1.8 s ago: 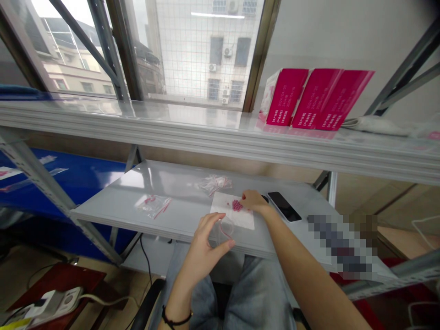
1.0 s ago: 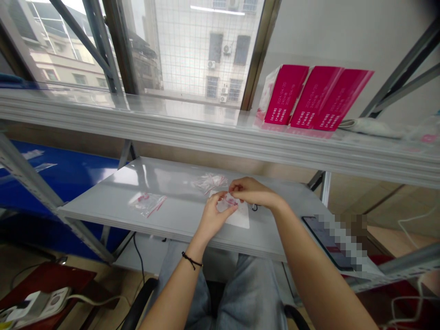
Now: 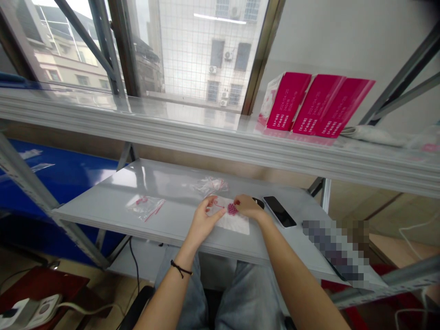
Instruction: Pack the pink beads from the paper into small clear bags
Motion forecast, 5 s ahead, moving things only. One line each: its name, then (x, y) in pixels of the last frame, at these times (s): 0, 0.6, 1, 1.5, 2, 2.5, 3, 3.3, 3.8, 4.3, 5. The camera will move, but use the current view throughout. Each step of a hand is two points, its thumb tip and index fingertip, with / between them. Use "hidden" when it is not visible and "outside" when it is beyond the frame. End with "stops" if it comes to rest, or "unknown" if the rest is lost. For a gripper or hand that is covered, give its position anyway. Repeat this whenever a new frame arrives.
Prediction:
small clear zip bag: (217, 206) (215, 207) (216, 208) (215, 207) (215, 207) (215, 208) (216, 209) (215, 209) (214, 211) (215, 210) (224, 211)
left hand: (225, 209)/(218, 197) (223, 211)/(218, 200) (224, 212)/(218, 201) (223, 211)/(218, 200) (223, 211)/(218, 201) (223, 212)/(219, 201) (224, 214)/(219, 203) (224, 214)/(219, 203) (223, 215)/(218, 204) (223, 215)/(219, 203) (233, 218)/(228, 205)

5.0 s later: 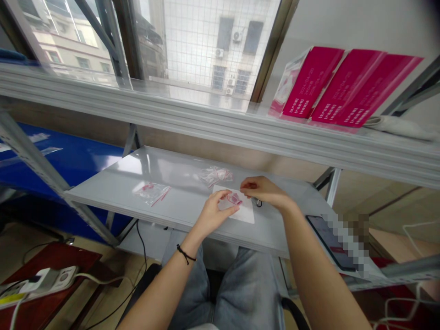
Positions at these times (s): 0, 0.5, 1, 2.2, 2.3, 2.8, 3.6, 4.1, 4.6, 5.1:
small clear zip bag: (229, 201) (239, 218) (239, 215) (224, 207) (224, 208) (231, 229) (233, 244) (237, 254) (234, 255) (231, 255)
small bunch of pink beads: hidden hidden hidden hidden hidden (227, 246) (229, 256) (236, 269) stops
left hand: (237, 208)/(233, 195) (253, 225)/(247, 204) (251, 220)/(245, 201) (230, 205)/(230, 196) (230, 205)/(230, 197) (221, 212)/(223, 210) (225, 228)/(227, 236) (233, 237)/(234, 245) (233, 237)/(234, 244) (231, 234)/(230, 240)
right hand: (244, 192)/(241, 194) (247, 205)/(245, 206) (246, 203)/(242, 205) (232, 202)/(228, 207) (231, 202)/(227, 207) (245, 214)/(243, 223) (251, 231)/(247, 243) (238, 244)/(239, 247) (237, 238)/(237, 242) (234, 238)/(236, 242)

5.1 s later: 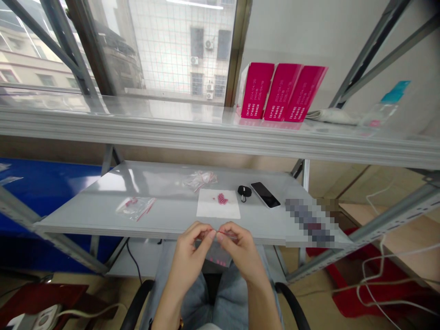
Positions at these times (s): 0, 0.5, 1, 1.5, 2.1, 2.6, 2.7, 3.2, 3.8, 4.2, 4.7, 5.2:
small clear zip bag: (218, 251) (217, 249) (219, 248) (218, 251) (212, 249) (122, 205) (126, 205) stops
small clear zip bag: hidden hidden hidden hidden hidden hidden hidden hidden hidden (192, 175) (201, 223) (210, 233)
small bunch of pink beads: (221, 262) (222, 259) (220, 255) (219, 257) (212, 261) hidden hidden hidden hidden hidden hidden hidden
left hand: (214, 231)/(214, 237) (213, 231)/(212, 240) (216, 235)/(218, 242) (216, 239)/(218, 246) (206, 236)/(210, 244) (128, 199)/(128, 204) (133, 196)/(131, 201) (159, 191)/(166, 184) (201, 182)/(197, 171) (189, 172)/(190, 166) (204, 221)/(204, 209) (210, 236)/(215, 220)
right hand: (217, 234)/(219, 238) (216, 232)/(219, 239) (219, 236)/(222, 243) (220, 239)/(221, 249) (221, 234)/(222, 247) unknown

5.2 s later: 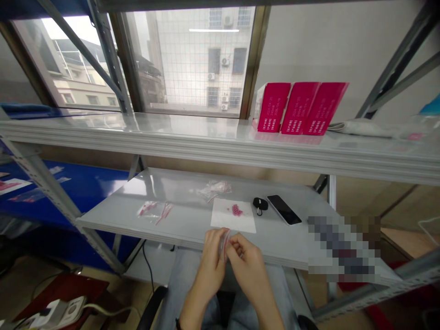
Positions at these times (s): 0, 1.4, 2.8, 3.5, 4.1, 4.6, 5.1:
small clear zip bag: (225, 245) (221, 251) (230, 238) (223, 214) stops
left hand: (224, 248)/(229, 232) (231, 266)/(226, 234) (240, 248)/(234, 221) (231, 216)/(226, 202) stops
right hand: (229, 244)/(226, 252) (247, 211)/(242, 210) (235, 229)/(231, 232) (245, 212)/(238, 210) (244, 214)/(243, 215) stops

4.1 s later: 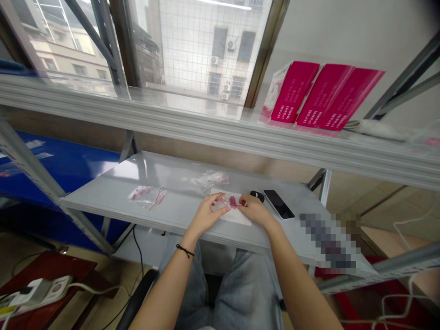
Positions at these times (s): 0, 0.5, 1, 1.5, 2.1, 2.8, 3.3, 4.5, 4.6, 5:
left hand: (228, 207)/(225, 195) (229, 209)/(226, 196) (229, 209)/(225, 196) (229, 212)/(226, 197) (226, 207)/(225, 196) (224, 204)/(224, 195) (224, 204)/(224, 196) (227, 210)/(224, 195) (227, 209)/(223, 194) (217, 201)/(218, 195)
right hand: (240, 206)/(239, 206) (239, 205)/(236, 206) (241, 204)/(238, 206) (230, 198)/(226, 202) (229, 192)/(225, 193) (240, 204)/(233, 203) (240, 204)/(236, 205) (223, 205)/(225, 212) (224, 204)/(224, 211) (229, 204)/(228, 210)

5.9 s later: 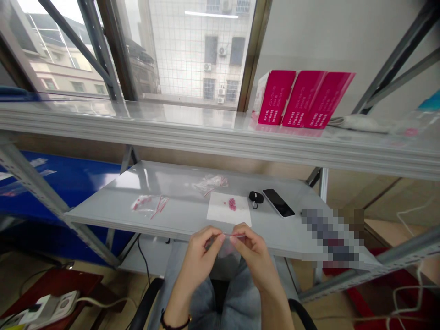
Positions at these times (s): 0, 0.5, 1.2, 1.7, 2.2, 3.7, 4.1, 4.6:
small clear zip bag: (226, 249) (226, 253) (227, 254) (228, 257) (230, 257) (234, 249) (233, 249) (215, 251)
left hand: (223, 235)/(224, 244) (224, 241)/(225, 248) (222, 240)/(220, 252) (226, 242)/(226, 249) (228, 246)/(229, 252) (228, 259)/(228, 260) (239, 274)/(236, 259) (211, 235)/(213, 242)
right hand: (231, 237)/(233, 241) (227, 241)/(228, 245) (231, 242)/(235, 250) (234, 244)/(234, 251) (237, 245)/(237, 253) (240, 232)/(238, 234) (240, 234)/(238, 236) (222, 241)/(222, 250)

